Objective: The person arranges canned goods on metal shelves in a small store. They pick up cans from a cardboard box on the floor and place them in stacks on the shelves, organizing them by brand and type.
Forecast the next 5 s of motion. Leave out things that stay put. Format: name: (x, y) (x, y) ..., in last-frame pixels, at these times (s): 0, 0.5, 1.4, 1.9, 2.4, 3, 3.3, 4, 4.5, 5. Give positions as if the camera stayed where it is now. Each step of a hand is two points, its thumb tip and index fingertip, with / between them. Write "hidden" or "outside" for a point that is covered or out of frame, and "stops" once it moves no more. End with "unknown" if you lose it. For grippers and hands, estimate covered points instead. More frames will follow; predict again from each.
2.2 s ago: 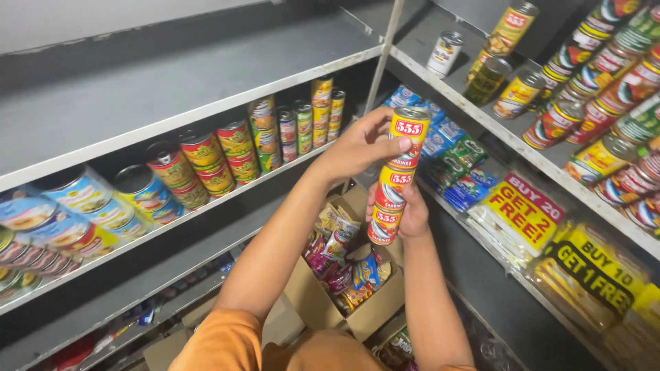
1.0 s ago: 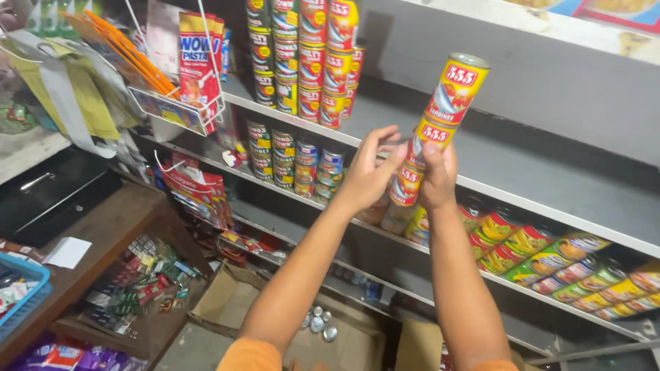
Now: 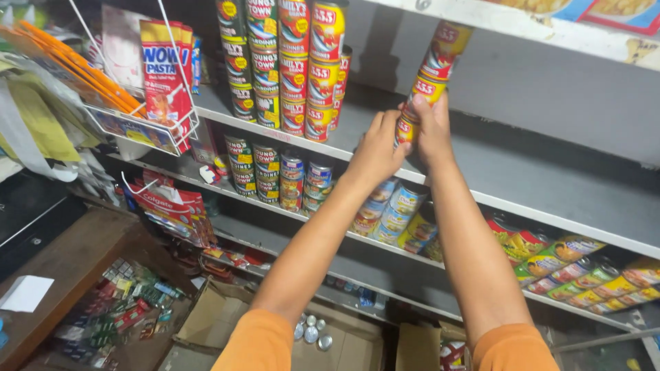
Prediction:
stack of three yellow-red 555 sardine cans: (323, 81) (323, 81) (323, 81) (346, 85) (355, 88) (338, 85) (331, 83) (322, 83) stops
left hand: (409, 145)/(399, 112) (404, 143)/(396, 115) (332, 127)/(306, 109) (344, 131)/(324, 113) (349, 140)/(332, 121) (335, 138)/(316, 116) (330, 139)/(311, 118) (325, 136)/(302, 118) stops
right hand: (420, 96)/(423, 85) (410, 104)/(416, 91) (331, 99)/(365, 73) (330, 112)/(354, 96) (337, 128)/(356, 110) (328, 128)/(339, 111) (322, 128)/(336, 114) (314, 128)/(340, 110) (312, 134)/(342, 92) (313, 134)/(341, 93)

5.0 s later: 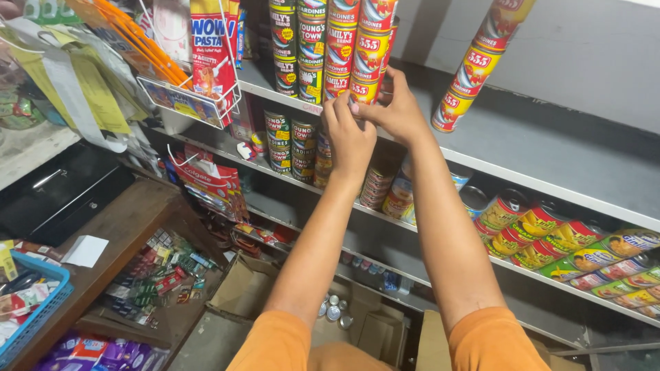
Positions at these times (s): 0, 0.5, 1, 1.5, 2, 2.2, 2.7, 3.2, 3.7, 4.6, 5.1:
stack of three yellow-red 555 sardine cans: (473, 70) (473, 70) (458, 67) (408, 58) (400, 61) (399, 62) (400, 59) (405, 71) hidden hidden hidden
left hand: (365, 115)/(347, 91) (415, 115)/(413, 86) (430, 125)/(434, 91) (391, 133)/(386, 90) (373, 131)/(357, 95) (372, 138)/(357, 98) (383, 152)/(362, 112) (542, 208)/(557, 173) outside outside outside
right hand: (354, 108)/(384, 67) (452, 100)/(495, 91) (435, 103)/(456, 84) (392, 97)/(407, 77) (385, 100)/(400, 79) (385, 99)/(400, 79) (385, 108)/(408, 84) (587, 181)/(649, 164) outside outside outside

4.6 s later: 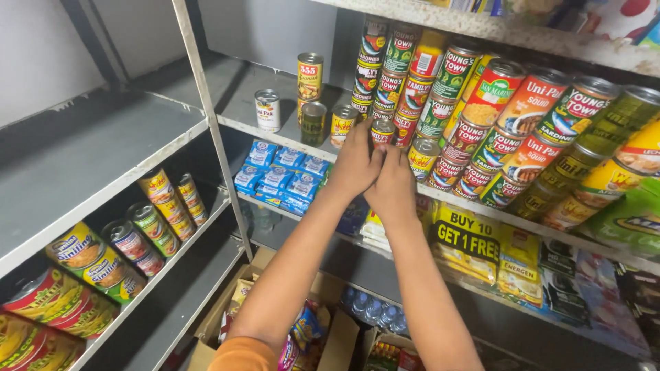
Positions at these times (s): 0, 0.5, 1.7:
left hand: (380, 146)/(369, 116) (376, 155)/(363, 126) (375, 152)/(363, 128)
right hand: (369, 165)/(383, 147) (371, 162)/(383, 144) (364, 165)/(382, 134)

